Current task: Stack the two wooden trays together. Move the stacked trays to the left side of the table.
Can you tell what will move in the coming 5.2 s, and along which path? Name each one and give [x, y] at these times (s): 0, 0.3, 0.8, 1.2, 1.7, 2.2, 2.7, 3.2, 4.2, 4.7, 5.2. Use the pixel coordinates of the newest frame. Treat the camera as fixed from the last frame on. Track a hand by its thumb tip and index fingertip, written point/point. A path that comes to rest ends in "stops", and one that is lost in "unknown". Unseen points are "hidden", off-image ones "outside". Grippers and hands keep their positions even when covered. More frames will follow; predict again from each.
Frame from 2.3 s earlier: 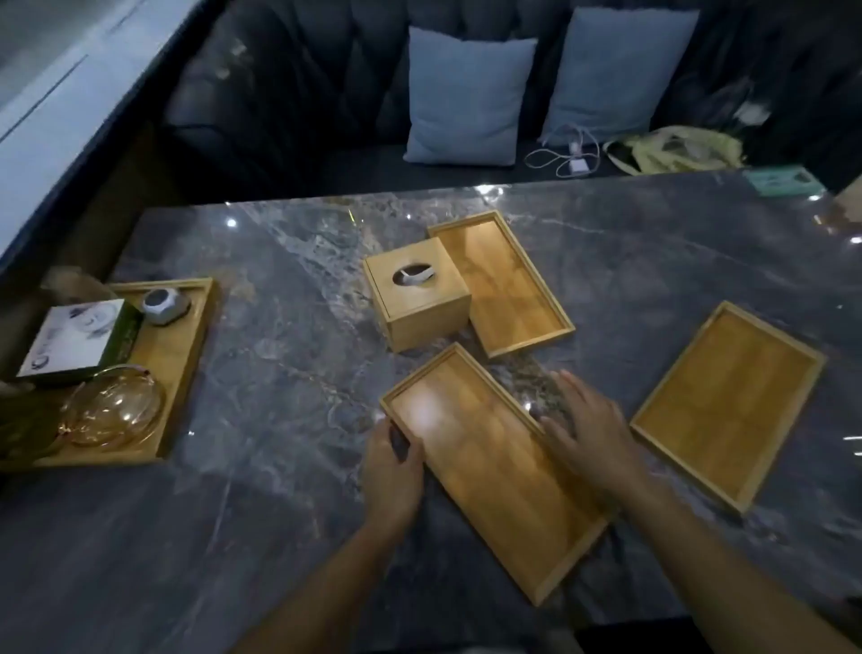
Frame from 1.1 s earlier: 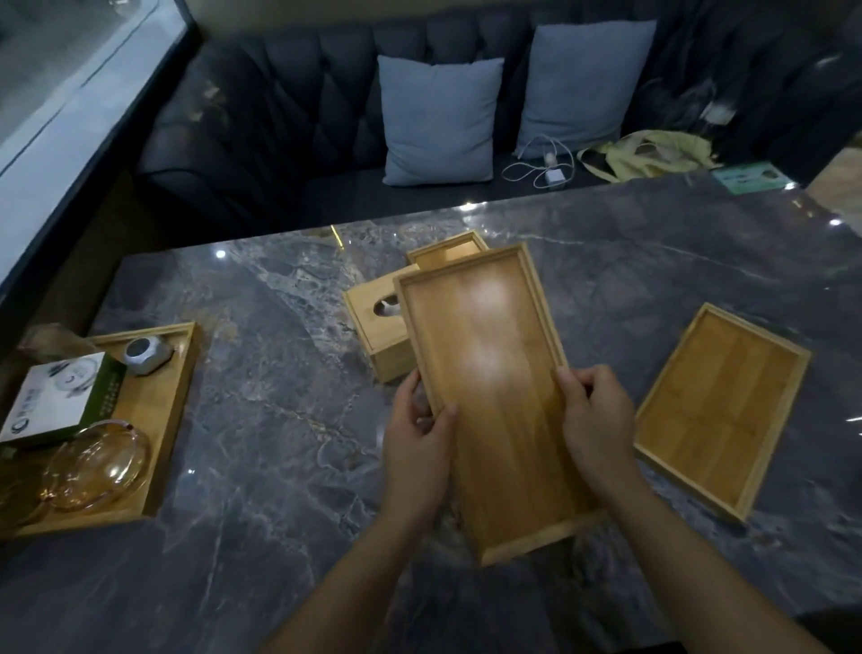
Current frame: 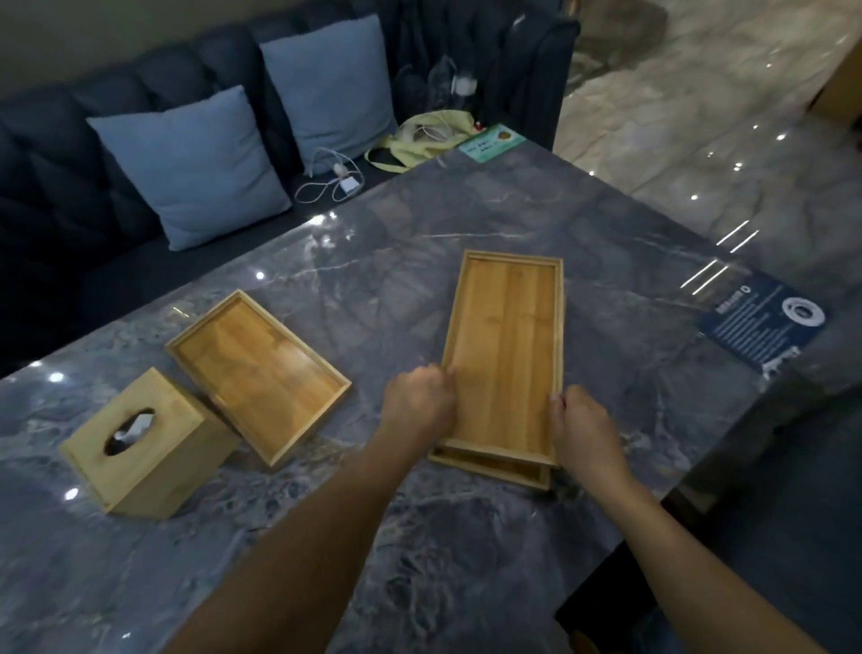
rectangular wooden tray: [504, 353] [505, 371] [504, 371] [515, 357] [514, 356] [512, 346] [512, 346] [512, 346] [512, 346] [512, 346] hidden
rectangular wooden tray: [259, 375] [259, 375] [259, 375] [259, 375] [259, 375] [258, 374] [280, 376] [304, 287] [517, 344] stops
left hand: [450, 361]/[438, 379] [456, 375]/[438, 395] [436, 466]/[445, 436] [462, 449]/[465, 430] [456, 449]/[459, 433] [269, 434]/[257, 432] [269, 432]/[282, 424] [263, 336]/[275, 360] [474, 374]/[457, 395] [481, 459]/[482, 427] [472, 444]/[472, 430]
right hand: [555, 390]/[558, 411] [551, 407]/[561, 428] [534, 506]/[537, 468] [575, 469]/[574, 461] [554, 441]/[576, 429] [346, 377]/[356, 360] [319, 374]/[342, 362] [361, 289]/[371, 313] [568, 361]/[575, 376] [556, 456]/[545, 411] [577, 461]/[576, 442]

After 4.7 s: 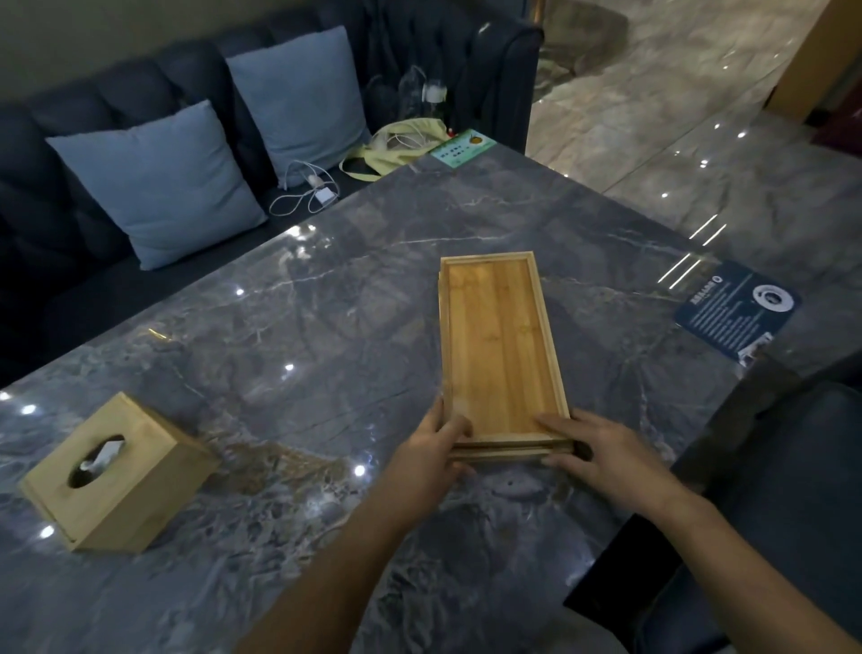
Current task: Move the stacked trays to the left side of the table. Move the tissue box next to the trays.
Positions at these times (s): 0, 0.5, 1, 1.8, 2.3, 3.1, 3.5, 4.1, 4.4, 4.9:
rectangular wooden tray: [500, 347] [501, 351] [501, 352] [501, 353] [501, 354] [501, 352] [499, 352] [503, 354] [501, 354] [425, 275]
left hand: [468, 464]/[468, 432] [458, 450]/[458, 436] [443, 451]/[461, 425] [439, 453]/[462, 420] [444, 454]/[458, 421] [451, 451]/[458, 429] [446, 451]/[458, 430] [436, 346]/[440, 341] [445, 338]/[447, 328] [355, 262]/[368, 243]
right hand: [543, 456]/[530, 412] [565, 460]/[563, 440] [570, 453]/[566, 439] [561, 460]/[564, 431] [561, 467]/[566, 442] [563, 460]/[562, 436] [565, 463]/[564, 437] [555, 335]/[548, 336] [547, 339]/[534, 338] [482, 257]/[468, 255]

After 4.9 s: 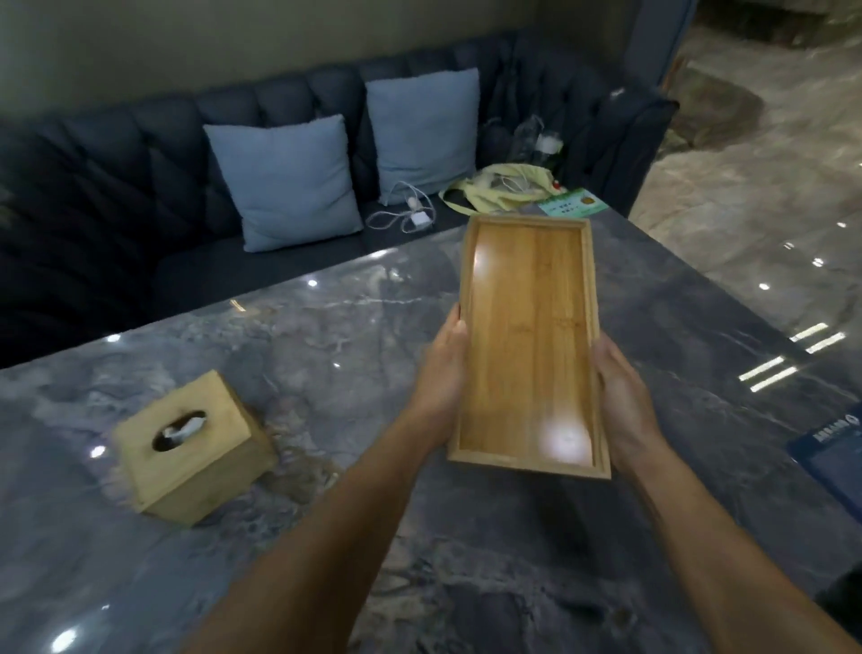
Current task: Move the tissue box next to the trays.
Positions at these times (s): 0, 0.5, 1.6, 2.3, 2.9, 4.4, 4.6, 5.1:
rectangular wooden tray: [529, 340] [65, 401] outside outside outside outside stops
wooden tissue box: [193, 446] [193, 446] [193, 446] [193, 446] [193, 446] [193, 446] [193, 442] [31, 433]
left hand: [466, 312]/[480, 295] outside outside outside outside [107, 447]/[104, 437] [156, 440]/[164, 432] [16, 439]/[9, 411]
right hand: [595, 337]/[576, 329] [166, 344]/[123, 351] [55, 568]/[28, 563] [50, 600]/[56, 575] outside [203, 384]/[222, 367] [232, 406]/[269, 389] [111, 399]/[107, 411]

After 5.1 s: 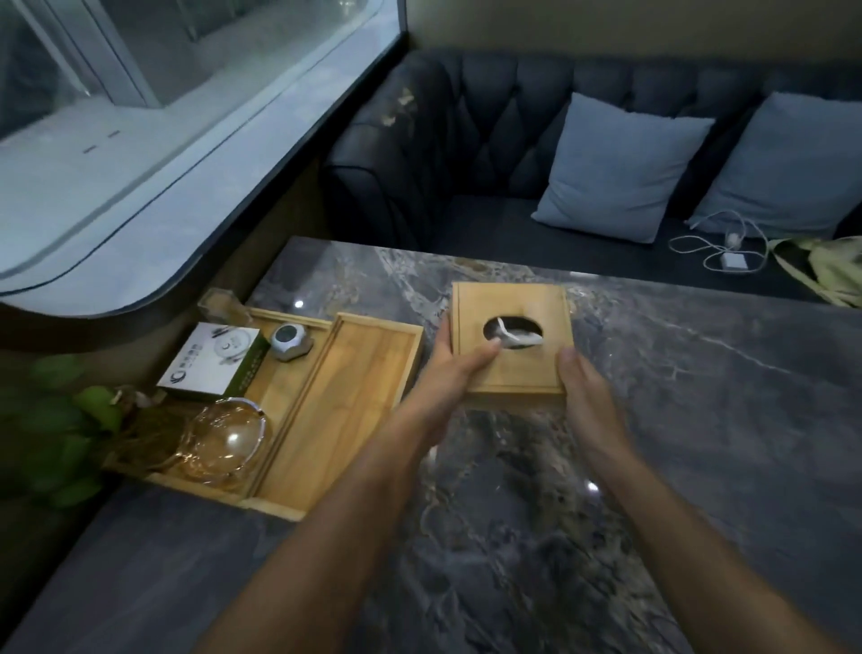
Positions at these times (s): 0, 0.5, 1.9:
wooden tissue box: [510, 342] [207, 452] [149, 575]
left hand: [502, 342]/[471, 308] [188, 466]/[187, 408] [103, 621]/[115, 610]
right hand: [564, 344]/[538, 346] [277, 446]/[269, 420] [177, 589]/[193, 556]

